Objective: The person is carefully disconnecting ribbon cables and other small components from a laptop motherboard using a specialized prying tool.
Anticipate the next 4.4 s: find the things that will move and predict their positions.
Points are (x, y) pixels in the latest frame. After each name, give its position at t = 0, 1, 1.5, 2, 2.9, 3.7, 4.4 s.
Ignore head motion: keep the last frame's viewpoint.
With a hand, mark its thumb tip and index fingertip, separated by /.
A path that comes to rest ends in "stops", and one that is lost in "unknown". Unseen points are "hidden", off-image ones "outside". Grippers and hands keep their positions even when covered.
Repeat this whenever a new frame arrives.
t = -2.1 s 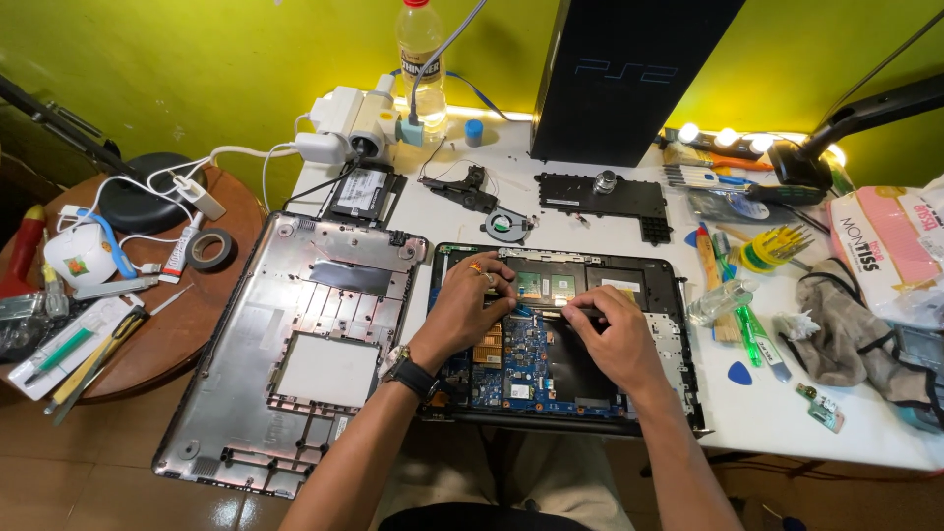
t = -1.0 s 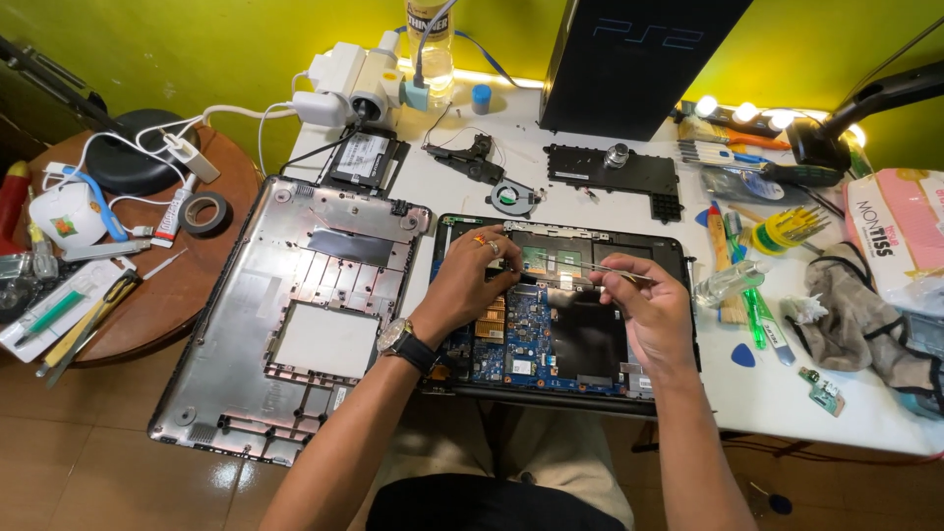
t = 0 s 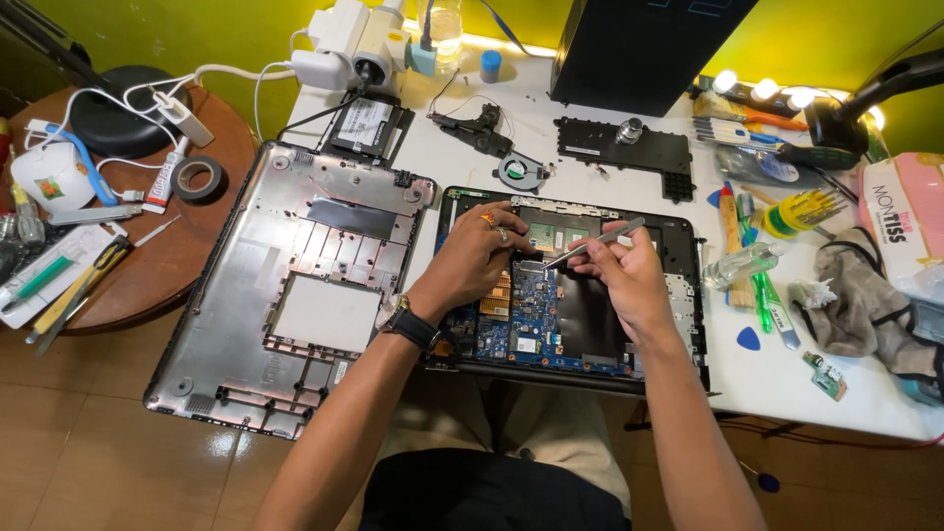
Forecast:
left hand: (507, 249)/(528, 254) (508, 252)/(529, 254) (521, 259)/(527, 256) stops
right hand: (594, 241)/(606, 228) (591, 250)/(579, 247) (610, 234)/(610, 234) (596, 240)/(605, 236) (595, 238)/(615, 233) stops

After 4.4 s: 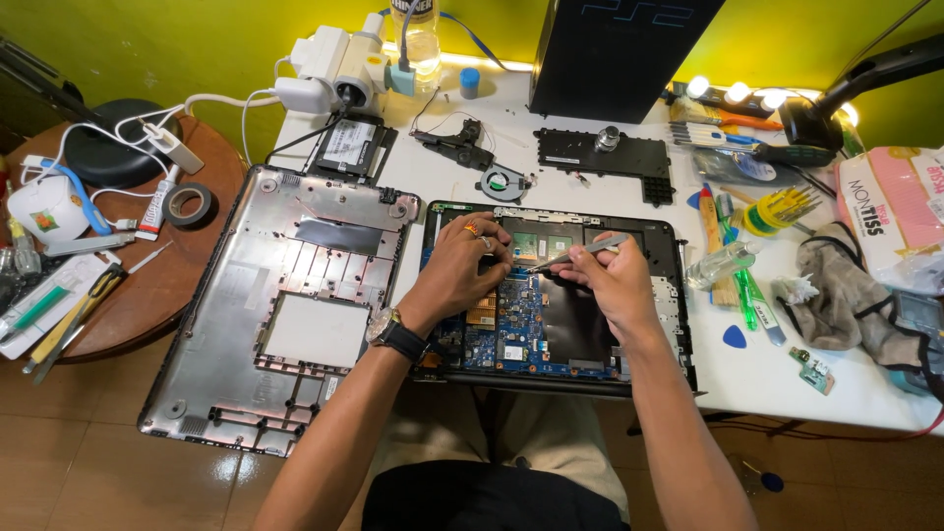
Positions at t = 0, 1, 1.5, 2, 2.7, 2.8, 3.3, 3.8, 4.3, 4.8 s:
metal tweezers: (581, 254) (581, 253) (580, 252) (578, 253) (577, 255) (577, 255) (576, 257) (579, 254) (582, 253) (554, 244)
right hand: (575, 246)/(595, 239) (575, 246)/(595, 238) (575, 245)/(595, 237) (576, 246)/(594, 238) (572, 247)/(592, 239) (572, 247)/(591, 239) (570, 247)/(588, 240) (575, 248)/(594, 236) (582, 247)/(600, 237) (534, 269)/(543, 256)

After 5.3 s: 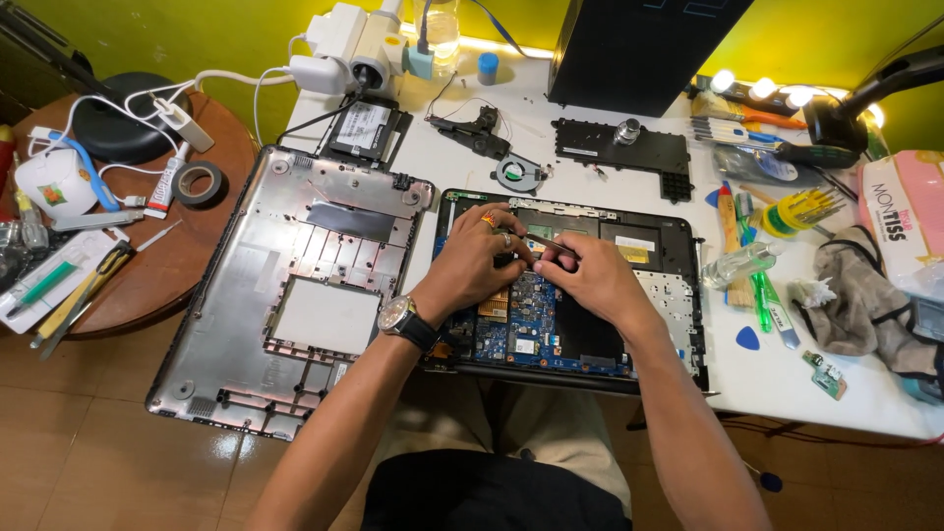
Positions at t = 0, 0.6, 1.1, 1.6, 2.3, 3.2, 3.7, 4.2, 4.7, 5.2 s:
metal tweezers: (553, 246) (557, 258) (565, 251) (599, 231) (586, 230) (609, 233) (576, 236) (569, 233) (569, 237) (585, 230)
left hand: (523, 269)/(525, 263) (513, 260)/(523, 262) (508, 254)/(521, 247) (497, 249)/(514, 247) (502, 245)/(513, 238) (511, 247)/(514, 248) (514, 248)/(515, 248) (512, 247)/(513, 247) (512, 247)/(514, 247) (515, 253)/(523, 253)
right hand: (537, 270)/(550, 266) (539, 266)/(537, 261) (546, 259)/(545, 254) (597, 211)/(575, 221) (591, 241)/(596, 223) (600, 228)/(583, 214) (560, 247)/(577, 221) (562, 243)/(594, 198) (561, 245)/(589, 200) (579, 235)/(593, 214)

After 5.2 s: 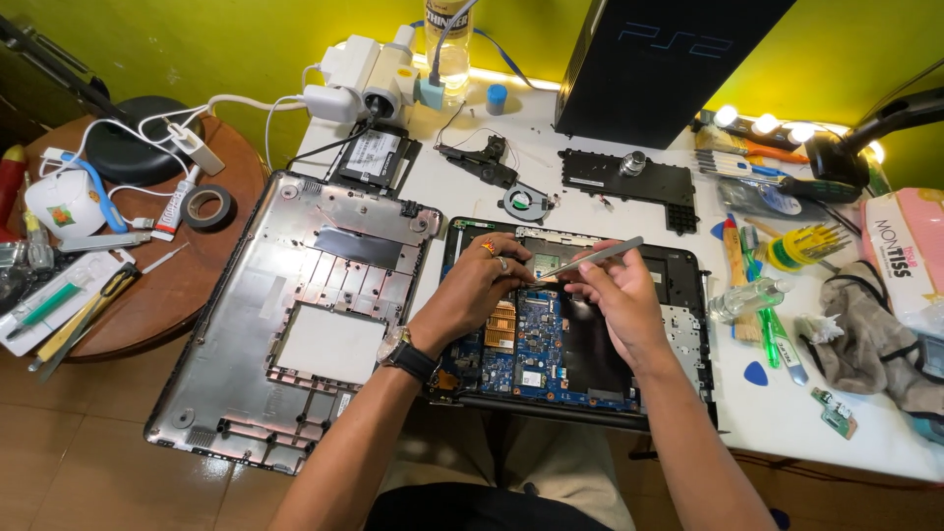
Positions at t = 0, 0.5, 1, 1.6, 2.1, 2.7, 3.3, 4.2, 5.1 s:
left hand: (521, 282)/(529, 282) (483, 250)/(501, 235) (498, 262)/(512, 245) (506, 272)/(521, 269) (501, 272)/(525, 276) (499, 278)/(525, 285) stops
right hand: (585, 265)/(598, 244) (577, 276)/(588, 262) stops

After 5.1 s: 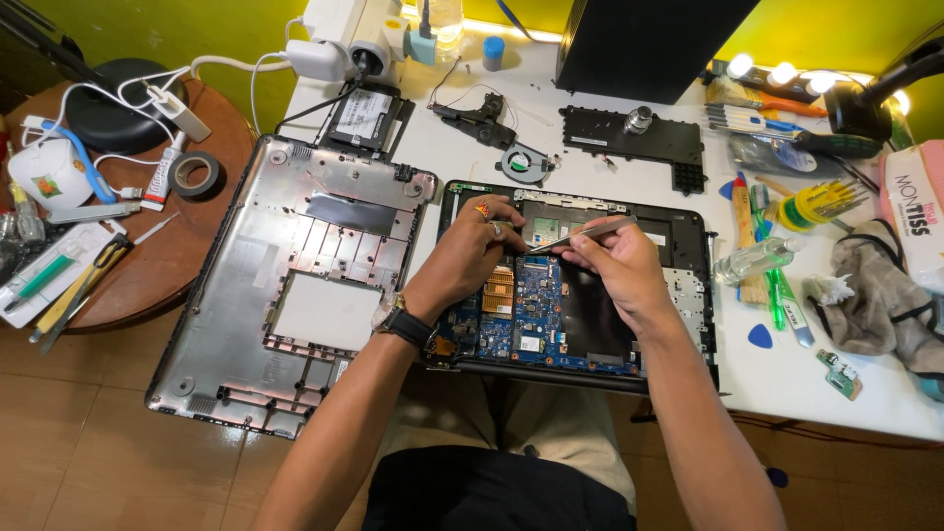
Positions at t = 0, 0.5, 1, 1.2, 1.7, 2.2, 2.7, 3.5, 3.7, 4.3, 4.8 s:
metal tweezers: (583, 236) (582, 236) (580, 235) (580, 236) (582, 238) (581, 241) (578, 241) (579, 236) (580, 238) (561, 268) (550, 210)
left hand: (499, 243)/(522, 249) (498, 243)/(522, 251) (497, 245)/(522, 249) (498, 245)/(521, 251) (498, 246)/(522, 252) (498, 247)/(519, 252) (470, 214)/(481, 189) (468, 209)/(476, 182) (458, 206)/(473, 187) (441, 230)/(449, 209) (441, 235)/(451, 226)
right hand: (577, 237)/(586, 226) (573, 237)/(582, 226) (575, 236)/(583, 225) (574, 237)/(583, 225) (581, 236)/(590, 225) (579, 244)/(590, 232) (575, 240)/(586, 231) (570, 238)/(580, 229) (574, 237)/(581, 229) (544, 261)/(527, 255) (538, 196)/(521, 208)

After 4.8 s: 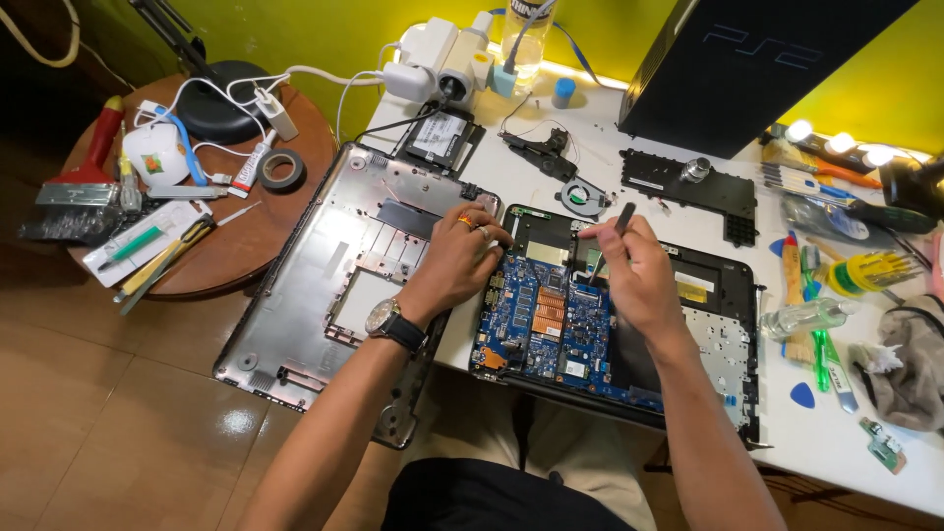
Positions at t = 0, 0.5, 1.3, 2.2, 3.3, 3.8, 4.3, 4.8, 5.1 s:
metal tweezers: (612, 242) (576, 235) (577, 232) (567, 235) (577, 247) (554, 245) (549, 248) stops
left hand: (498, 253)/(509, 246) (504, 257)/(508, 248) (500, 260)/(511, 252) (479, 250)/(512, 247) (476, 249)/(508, 252) (476, 250)/(509, 255) (473, 242)/(503, 248) (476, 251)/(507, 256) (475, 253)/(509, 257)
right hand: (605, 227)/(582, 237) (581, 242)/(588, 236) (586, 220)/(585, 220) (574, 228)/(580, 222) (583, 248)/(594, 233) (561, 245)/(555, 241) (561, 246)/(556, 242) (553, 250)/(550, 247) (553, 249)/(552, 247)

